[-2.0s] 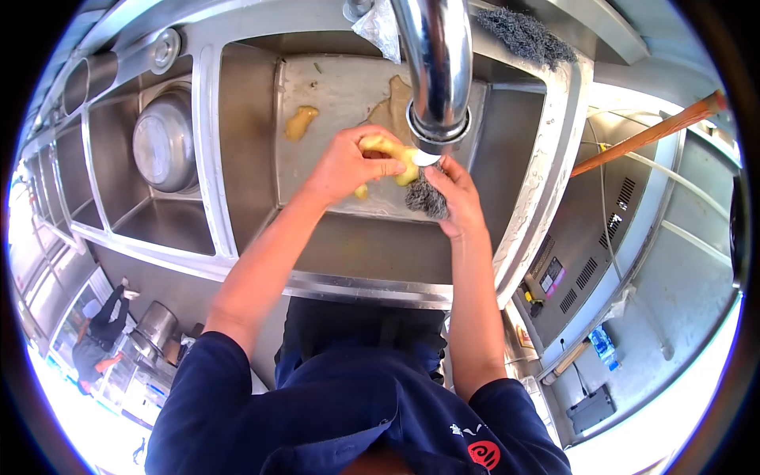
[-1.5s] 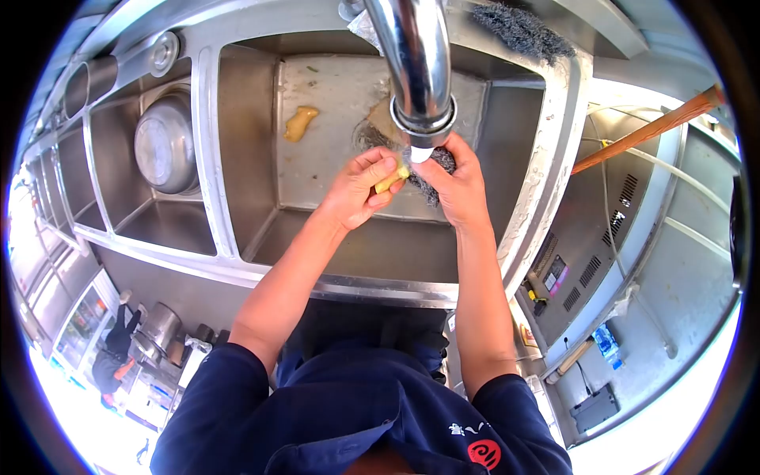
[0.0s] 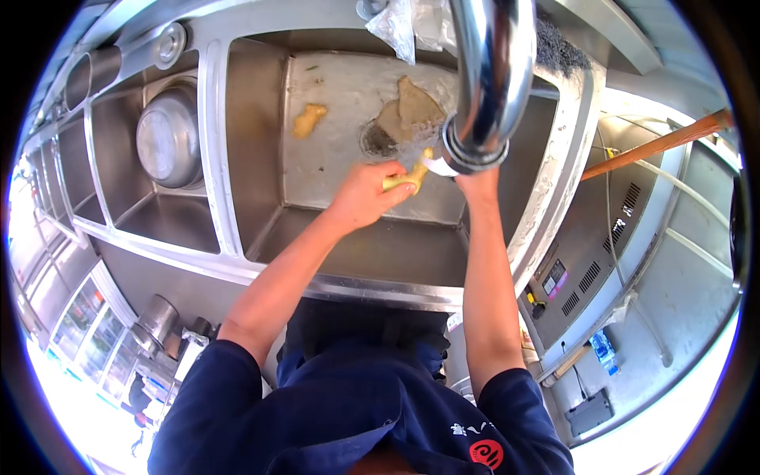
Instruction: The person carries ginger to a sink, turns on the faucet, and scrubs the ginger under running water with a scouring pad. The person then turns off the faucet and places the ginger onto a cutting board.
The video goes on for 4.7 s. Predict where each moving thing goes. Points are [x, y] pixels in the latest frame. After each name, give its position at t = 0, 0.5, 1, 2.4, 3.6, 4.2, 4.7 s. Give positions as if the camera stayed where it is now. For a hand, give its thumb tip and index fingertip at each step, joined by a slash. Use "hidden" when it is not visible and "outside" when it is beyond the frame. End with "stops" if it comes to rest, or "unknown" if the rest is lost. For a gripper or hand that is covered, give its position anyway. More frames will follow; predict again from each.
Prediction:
long curved ginger piece: [411, 177] [356, 193] [371, 195] stops
thick ginger piece: [310, 119] [310, 119] [359, 122] [376, 167] [409, 188] [401, 186] [399, 190]
steel wool scouring pad: [418, 145] [433, 193] [420, 171] [420, 196] [428, 144] [417, 177] [413, 181]
left hand: [410, 184]/[406, 181] [365, 179]/[357, 162] [372, 132]/[370, 123] [370, 153]/[388, 156] [400, 164]/[420, 177] [399, 157]/[409, 158] [395, 166]/[410, 171]
right hand: [447, 141]/[457, 137] [426, 182]/[438, 180] [423, 158]/[430, 145] [429, 184]/[435, 178] [440, 140]/[448, 143] [416, 165]/[422, 159] [418, 172]/[424, 171]

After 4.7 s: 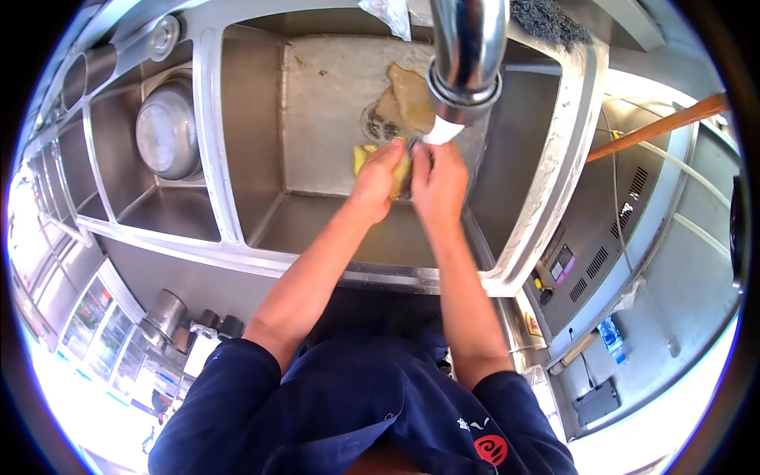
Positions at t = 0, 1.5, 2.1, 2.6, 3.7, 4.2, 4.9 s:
thick ginger piece: [400, 170] [410, 182] [420, 163] [418, 162] hidden [408, 146] [414, 130]
steel wool scouring pad: [414, 160] [440, 178] [455, 187] [457, 147] [414, 173] [458, 168] [454, 187]
left hand: [396, 145]/[411, 151] [411, 149]/[421, 149] [417, 120]/[438, 133] [413, 136]/[432, 154] [404, 127]/[404, 148] [407, 115]/[424, 137] [405, 104]/[421, 110]
right hand: [419, 151]/[425, 149] [435, 171]/[442, 167] [456, 168]/[467, 166] [465, 129]/[471, 135] [429, 136]/[439, 132] [460, 129]/[469, 139] [445, 168]/[459, 166]

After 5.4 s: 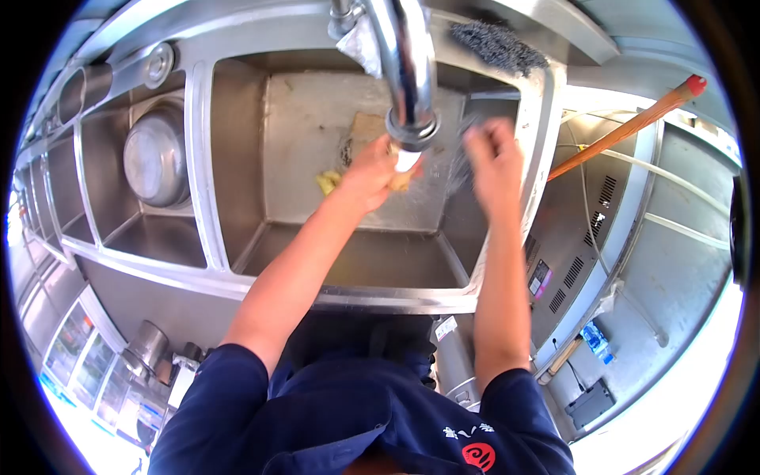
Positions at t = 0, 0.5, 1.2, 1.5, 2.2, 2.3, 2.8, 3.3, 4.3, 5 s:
long curved ginger piece: [334, 177] [334, 177] [337, 214] [393, 198] [411, 216] [398, 218] [382, 227] [345, 226] [420, 242] [408, 67]
thick ginger piece: [400, 173] [307, 175] [314, 173] [382, 154] [376, 169] [370, 167] [343, 159] [316, 161] [387, 156] [347, 153]
small ginger piece: [325, 185] [325, 185] [320, 159] [397, 136] hidden hidden hidden hidden hidden [345, 162]
steel wool scouring pad: [465, 152] [535, 77] stops
left hand: [417, 153]/[416, 142] [321, 181]/[306, 177] [331, 163]/[326, 154] [381, 130]/[405, 124] [389, 142]/[392, 137] [381, 139]/[379, 137] [340, 119]/[347, 124] [331, 138]/[325, 136] [382, 126]/[385, 125] [333, 124]/[368, 128]
right hand: [473, 133]/[478, 139] [514, 108]/[527, 102] [345, 190]/[350, 178] [409, 165]/[409, 158] [396, 166]/[396, 154] [388, 170]/[389, 159] [389, 176]/[396, 167] [353, 205]/[357, 193] [429, 172]/[436, 167] [395, 16]/[412, 30]

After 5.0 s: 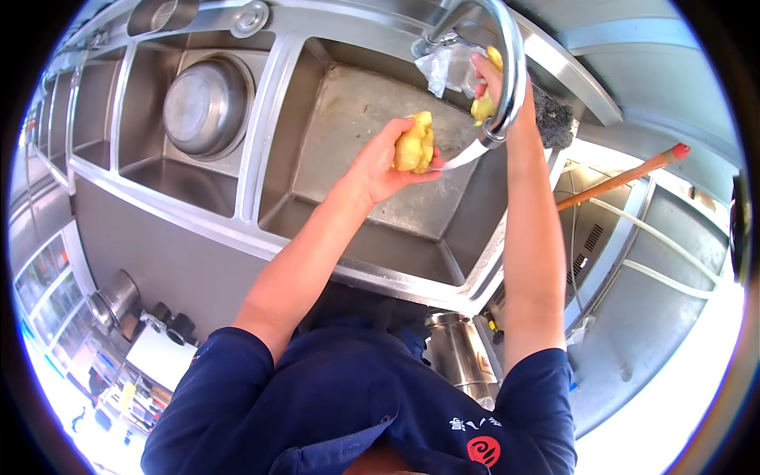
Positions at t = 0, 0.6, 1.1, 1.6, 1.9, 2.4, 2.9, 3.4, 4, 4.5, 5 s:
long curved ginger piece: [484, 100] [435, 207] [284, 251] [145, 289] [112, 306] [92, 298] [72, 292] [65, 250] [53, 269] [53, 277] [53, 283]
thick ginger piece: [412, 145] [280, 151] [125, 316] [180, 382] [160, 378] [141, 365] [101, 334] [80, 320] [75, 314] [66, 314] [69, 321]
small ginger piece: [425, 147] [219, 245] [116, 313] hidden hidden hidden hidden hidden hidden hidden hidden
chrome faucet handle: [449, 42] [432, 61] [432, 61] hidden hidden hidden hidden hidden hidden hidden hidden
left hand: [409, 121]/[431, 131] [277, 139]/[301, 122] [130, 319]/[111, 307] [173, 383]/[174, 376] [156, 379]/[156, 374] [136, 364]/[138, 360] [99, 334]/[100, 331] [77, 320]/[79, 318] [74, 314]/[75, 313] [65, 315]/[66, 313] [68, 322]/[69, 321]
right hand: [473, 58]/[479, 71] [431, 183]/[430, 174] [264, 235]/[265, 217] [133, 284]/[131, 277] [104, 303]/[103, 300] [91, 298]/[90, 297] [72, 293]/[72, 293] [65, 249]/[65, 250] [53, 270]/[53, 270] [52, 262]/[51, 263] [54, 284]/[54, 285]

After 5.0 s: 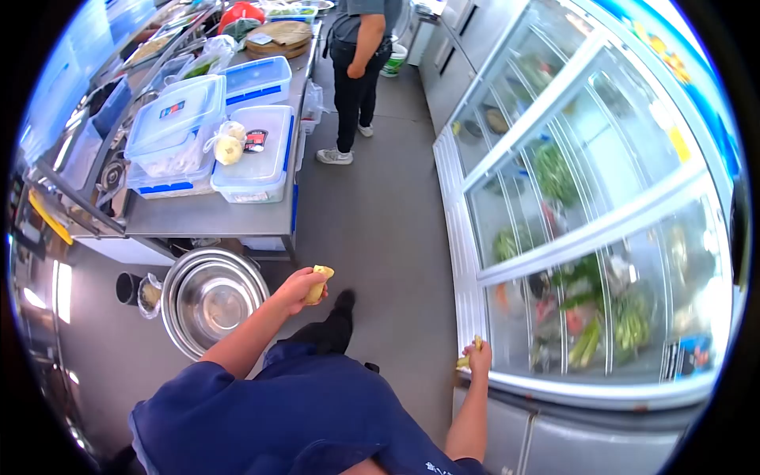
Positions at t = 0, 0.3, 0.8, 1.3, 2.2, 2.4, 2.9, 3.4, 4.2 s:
long curved ginger piece: [470, 354] [474, 291] [488, 203] [459, 74] [406, 13] [392, 5] outside outside outside
thick ginger piece: [317, 284] [361, 192] [424, 102] [427, 62] [387, 7] [375, 2] outside outside outside
left hand: [324, 277]/[325, 276] [367, 186]/[367, 188] [429, 98]/[426, 102] [430, 59]/[428, 63] [386, 5]/[385, 7] outside/[374, 2] outside outside outside
right hand: [470, 347]/[470, 343] [472, 286]/[472, 283] [485, 199]/[486, 199] [457, 73]/[456, 73] [404, 12]/[403, 13] [390, 4]/[388, 5] outside outside outside

